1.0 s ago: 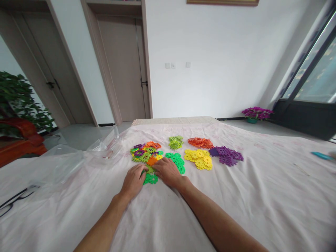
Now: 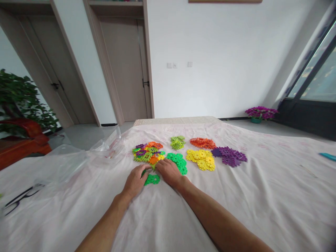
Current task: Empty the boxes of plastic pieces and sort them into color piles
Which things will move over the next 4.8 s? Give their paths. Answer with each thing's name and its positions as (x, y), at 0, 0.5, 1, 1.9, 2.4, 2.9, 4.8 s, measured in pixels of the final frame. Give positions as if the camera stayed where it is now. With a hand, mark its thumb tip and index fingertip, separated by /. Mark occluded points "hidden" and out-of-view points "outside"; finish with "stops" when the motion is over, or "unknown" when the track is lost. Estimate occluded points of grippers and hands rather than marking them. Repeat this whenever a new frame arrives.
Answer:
lime green plastic piece: (153, 167) (156, 164) (165, 155) hidden hidden hidden hidden
right hand: (157, 169)/(157, 171) (163, 159)/(160, 163) (171, 152)/(170, 155) (157, 163)/(158, 157) (165, 153)/(166, 158) unknown

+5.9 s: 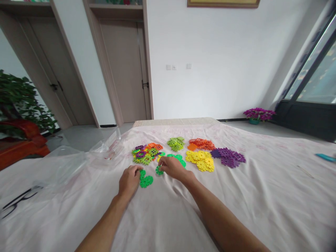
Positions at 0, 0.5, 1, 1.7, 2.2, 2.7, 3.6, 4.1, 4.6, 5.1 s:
green plastic snowflake disc: (160, 170) (172, 168) hidden hidden hidden hidden hidden hidden hidden hidden
heap of mixed-color plastic pieces: (147, 153) (147, 153) (147, 153) (146, 153) (146, 156) (146, 162) (147, 172) (145, 174) (143, 178) (139, 180)
left hand: (138, 172)/(142, 170) (137, 172)/(142, 170) (138, 172)/(142, 170) (161, 158)/(164, 151) (159, 162)/(161, 160) unknown
right hand: (162, 169)/(160, 167) (177, 154)/(175, 156) (155, 178)/(153, 176) (156, 176)/(154, 178) (160, 169)/(157, 169) (156, 170)/(156, 161) (162, 167)/(159, 166) (164, 168)/(162, 169) (163, 168)/(161, 169) (158, 170)/(158, 170)

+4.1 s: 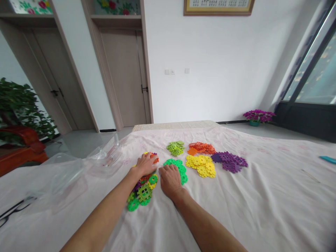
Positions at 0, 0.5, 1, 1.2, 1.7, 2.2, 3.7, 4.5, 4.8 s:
heap of mixed-color plastic pieces: (144, 181) (141, 185) (138, 188) stops
green plastic snowflake disc: (153, 179) (153, 179) (153, 179) (154, 182) (166, 165) hidden hidden hidden hidden
left hand: (156, 166)/(158, 158) (156, 159)/(154, 153) (151, 166)/(152, 161) (141, 166)/(144, 162) (119, 176)/(122, 174) (121, 176)/(125, 175) (119, 184)/(123, 179) (118, 185)/(123, 181) (118, 185)/(123, 184)
right hand: (163, 174)/(161, 175) (162, 174)/(160, 175) (156, 177)/(157, 177) (152, 186)/(155, 180) (167, 164)/(167, 164) (155, 176)/(153, 172) (162, 198)/(158, 193) (162, 198)/(158, 196) (162, 199)/(158, 197)

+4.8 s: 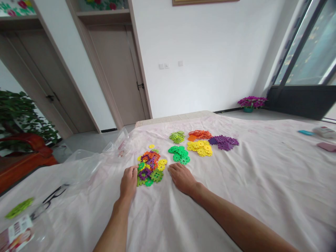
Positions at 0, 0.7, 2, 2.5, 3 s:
left hand: (135, 169)/(138, 168) (138, 168)/(140, 165) (139, 168)/(141, 164) (139, 168)/(139, 163) (132, 181)/(130, 173)

